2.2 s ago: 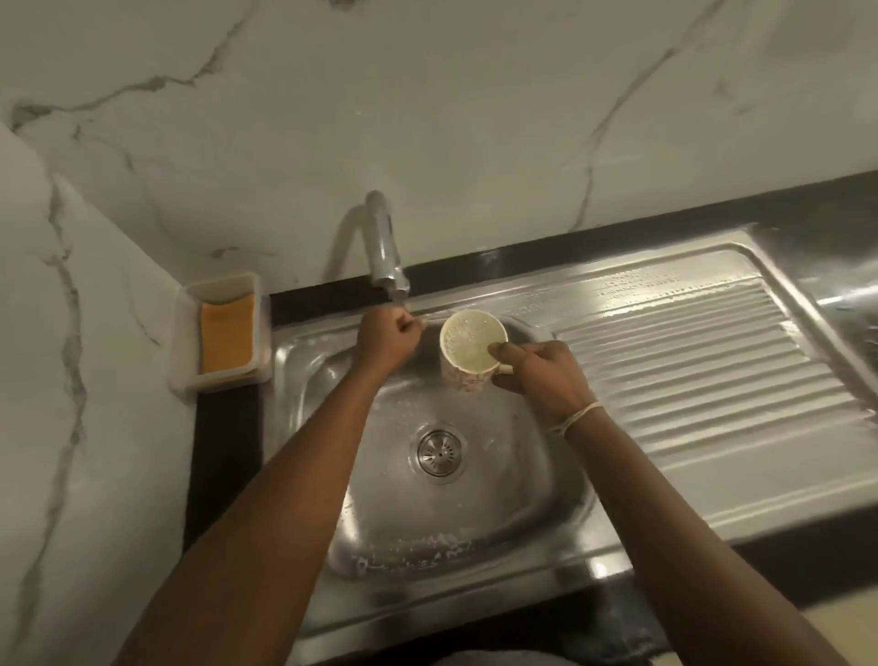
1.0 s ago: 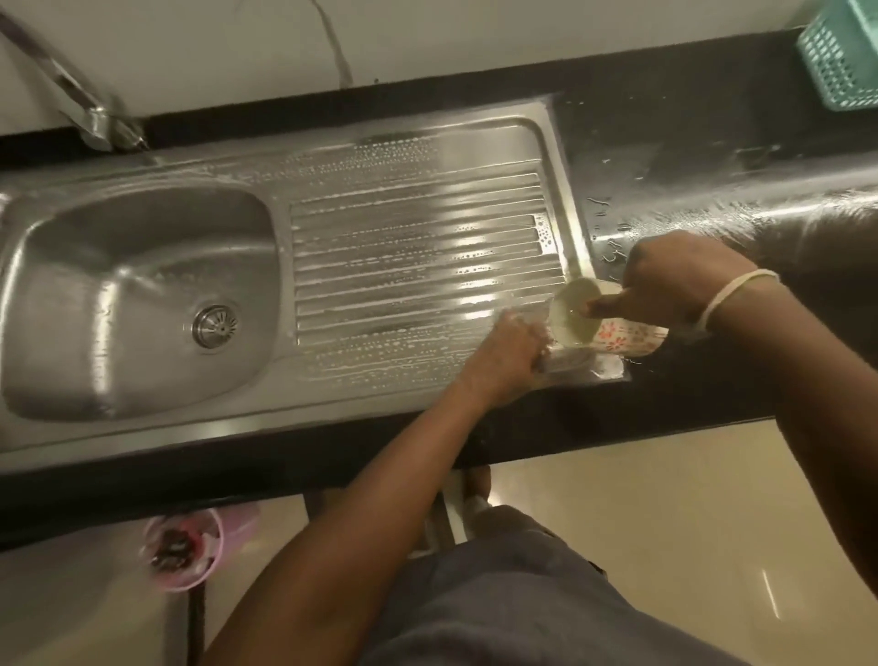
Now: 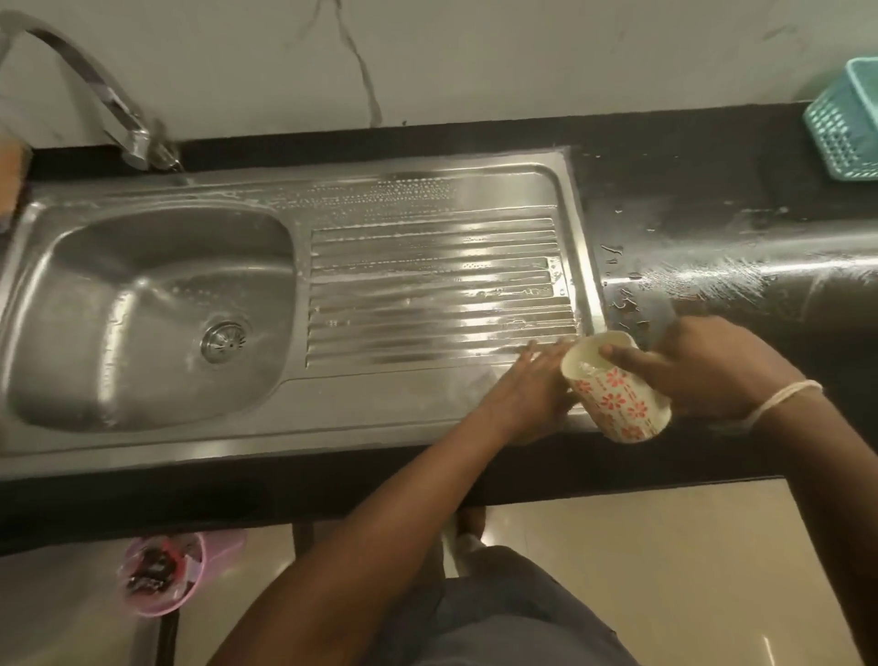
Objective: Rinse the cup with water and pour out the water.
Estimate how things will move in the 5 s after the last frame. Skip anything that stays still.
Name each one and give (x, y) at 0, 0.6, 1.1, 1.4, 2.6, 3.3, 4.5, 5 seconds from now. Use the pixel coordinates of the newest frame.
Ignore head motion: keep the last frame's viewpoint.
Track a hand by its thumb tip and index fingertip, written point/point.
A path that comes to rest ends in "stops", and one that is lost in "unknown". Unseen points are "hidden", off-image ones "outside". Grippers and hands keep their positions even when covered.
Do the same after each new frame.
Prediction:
cream mug with red flower pattern: (616, 389) (520, 324) (352, 296) (293, 304) (92, 207) (67, 187) (47, 184) (44, 186)
chrome tap lever: (114, 140) (114, 140) (114, 140) (114, 140) hidden (91, 154) stops
left hand: (581, 397)/(587, 356) (512, 288)/(494, 239) (347, 284)/(323, 246) (276, 296)/(240, 269) (79, 133)/(87, 128) (99, 168)/(89, 180) (97, 161)/(96, 171) (103, 165)/(104, 174)
right hand: (602, 343)/(656, 392) (503, 268)/(551, 295) (333, 238)/(376, 261) (273, 249)/(318, 274) (98, 192)/(124, 210) (86, 183)/(83, 195) (80, 187)/(70, 217) (63, 188)/(71, 227)

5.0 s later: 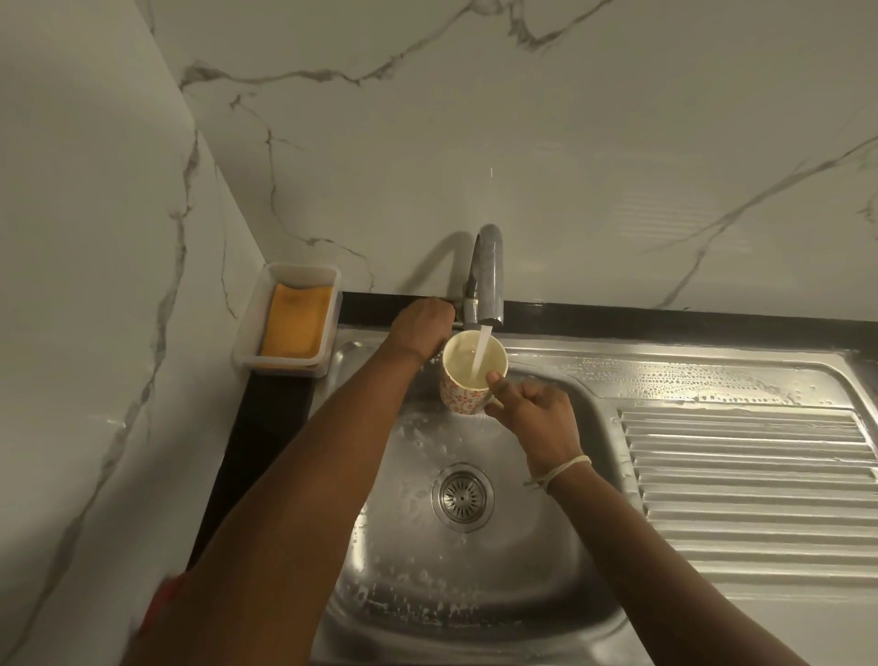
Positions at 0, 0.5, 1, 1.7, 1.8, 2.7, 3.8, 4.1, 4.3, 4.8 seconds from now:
cream mug with red flower pattern: (472, 371) (472, 370) (475, 372) (528, 400) (575, 420) outside (656, 482) (644, 510) (624, 514) (520, 457)
chrome tap lever: (457, 324) (456, 323) (457, 323) hidden hidden hidden (520, 321) (520, 321) (520, 321) (493, 324)
left hand: (446, 327)/(440, 334) (443, 332)/(435, 344) (454, 325)/(441, 339) (488, 310)/(471, 326) (505, 321)/(485, 352) outside (574, 437)/(522, 407) (540, 498)/(504, 467) (504, 497)/(499, 486) (467, 329)/(461, 311)
right hand: (490, 374)/(499, 417) (489, 373)/(490, 412) (490, 377)/(490, 413) (545, 402)/(565, 448) (599, 421)/(620, 468) outside (623, 417)/(662, 445) (631, 448)/(656, 482) (622, 468)/(656, 503) (541, 434)/(546, 472)

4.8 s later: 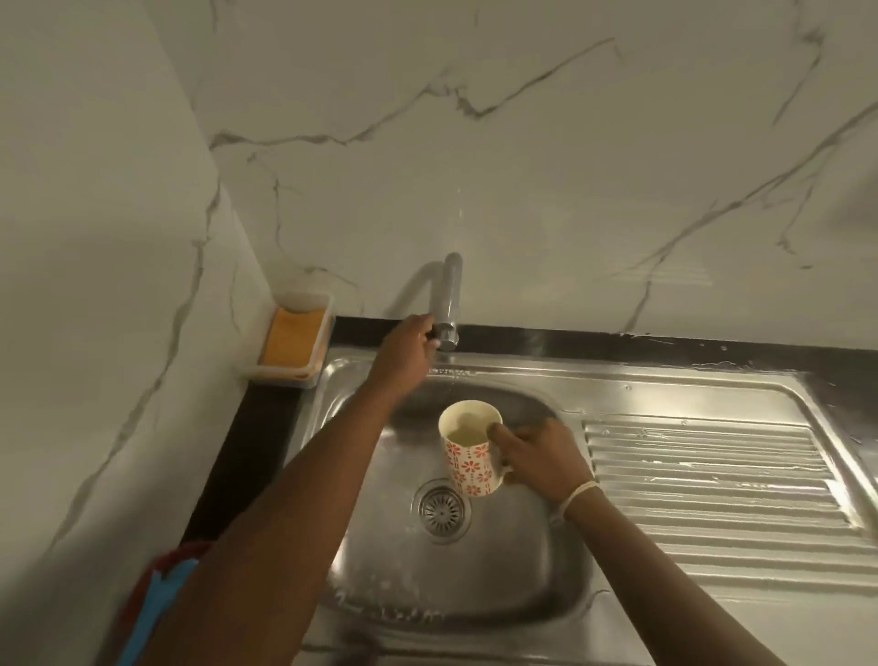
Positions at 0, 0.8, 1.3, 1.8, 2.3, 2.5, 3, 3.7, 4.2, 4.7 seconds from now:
cream mug with red flower pattern: (473, 448) (431, 397) (434, 395) (435, 390) (437, 392) (442, 392) (443, 389) (440, 385) (443, 385) (528, 422)
chrome tap lever: (456, 335) (426, 340) (427, 341) (429, 342) (426, 342) (427, 343) (428, 342) (429, 340) (432, 336) hidden
left hand: (437, 341)/(433, 327) (414, 341)/(414, 351) (416, 338)/(417, 347) (419, 334)/(418, 339) (415, 336)/(417, 344) (415, 336)/(417, 342) (416, 335)/(418, 341) (427, 338)/(426, 347) (426, 335)/(427, 352) (473, 352)/(455, 347)
right hand: (489, 425)/(498, 463) (455, 393)/(454, 426) (451, 392)/(451, 426) (450, 386)/(455, 427) (452, 394)/(456, 428) (457, 395)/(457, 428) (459, 391)/(460, 429) (456, 384)/(458, 422) (456, 383)/(459, 421) (551, 409)/(549, 445)

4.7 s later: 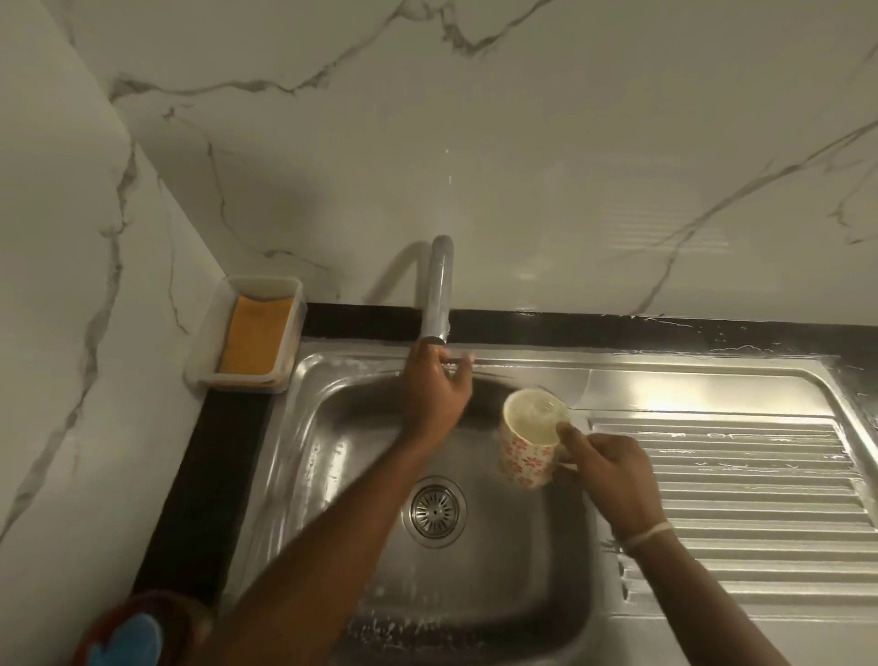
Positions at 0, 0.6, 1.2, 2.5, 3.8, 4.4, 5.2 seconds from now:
cream mug with red flower pattern: (532, 437) (594, 448) (385, 427) (503, 483) (434, 399) stops
left hand: (467, 352)/(446, 345) (564, 420)/(583, 383) (372, 418)/(359, 373) (427, 433)/(417, 436) (411, 349)/(433, 377) (422, 350)/(435, 377) (406, 331)/(415, 345)
right hand: (560, 423)/(556, 463) (608, 408)/(638, 452) (375, 376)/(406, 396) (482, 458)/(517, 453) (455, 393)/(453, 411) (440, 395)/(434, 387) (448, 400)/(441, 379)

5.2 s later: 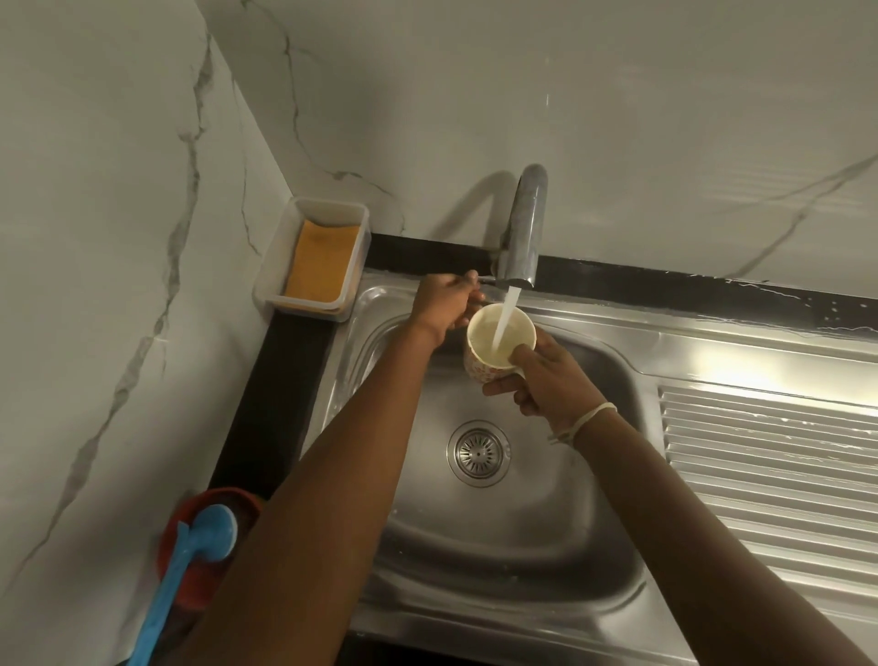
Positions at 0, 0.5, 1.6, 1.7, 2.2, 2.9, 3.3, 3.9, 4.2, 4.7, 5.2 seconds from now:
cream mug with red flower pattern: (498, 343) (500, 336) (485, 374) (464, 368) (413, 364) (376, 560) (505, 629) (733, 537) (721, 498) (554, 404) (504, 354)
left hand: (474, 272)/(482, 288) (477, 272)/(483, 289) (422, 332)/(423, 327) (396, 368)/(405, 349) (372, 376)/(366, 340) (375, 565)/(361, 511) (480, 606)/(472, 601) (694, 571)/(646, 517) (659, 558)/(622, 517) (513, 288)/(493, 268) (477, 278)/(480, 287)
right hand: (514, 350)/(506, 327) (516, 342)/(508, 316) (498, 348)/(497, 359) (467, 337)/(470, 345) (399, 327)/(418, 343) (330, 570)/(368, 527) (483, 634)/(511, 601) (706, 603)/(704, 520) (703, 523)/(724, 453) (579, 406)/(568, 422) (527, 356)/(515, 362)

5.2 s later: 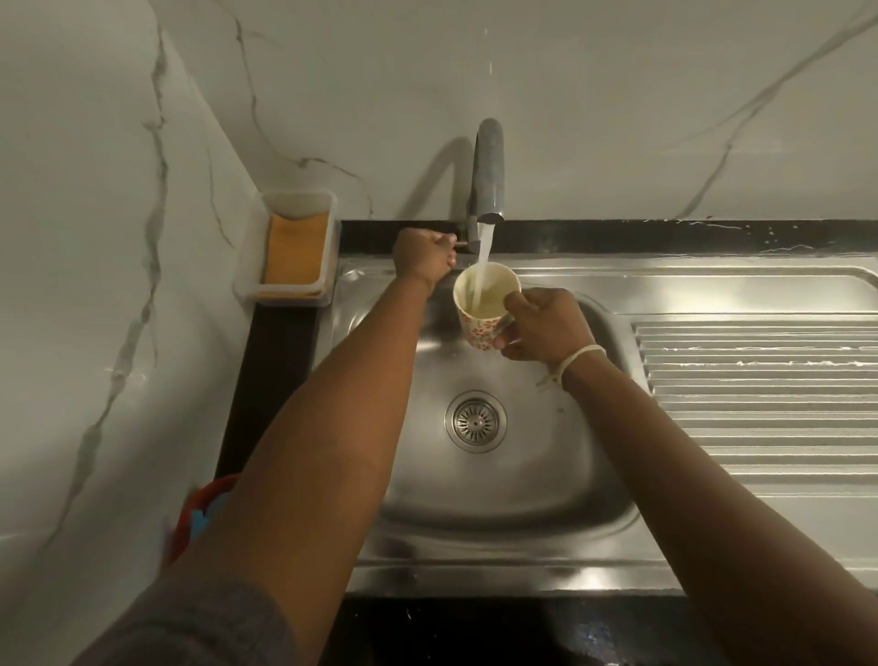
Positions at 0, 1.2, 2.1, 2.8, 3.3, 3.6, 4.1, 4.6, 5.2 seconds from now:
cream mug with red flower pattern: (487, 305) (501, 313) (479, 310) (479, 306) (516, 361) (545, 397) (433, 423) (538, 446) (487, 434)
left hand: (450, 246)/(454, 253) (444, 244)/(451, 247) (451, 240)/(451, 252) (455, 240)/(454, 257) (508, 269)/(503, 273) (567, 347)/(567, 364) (439, 385)/(431, 400) (550, 406)/(548, 425) (501, 384)/(491, 401)
right hand: (508, 302)/(498, 312) (522, 307)/(509, 310) (501, 306)/(491, 318) (500, 303)/(487, 311) (543, 356)/(535, 375) (569, 379)/(564, 390) (433, 394)/(442, 412) (548, 422)/(545, 425) (487, 434)/(491, 412)

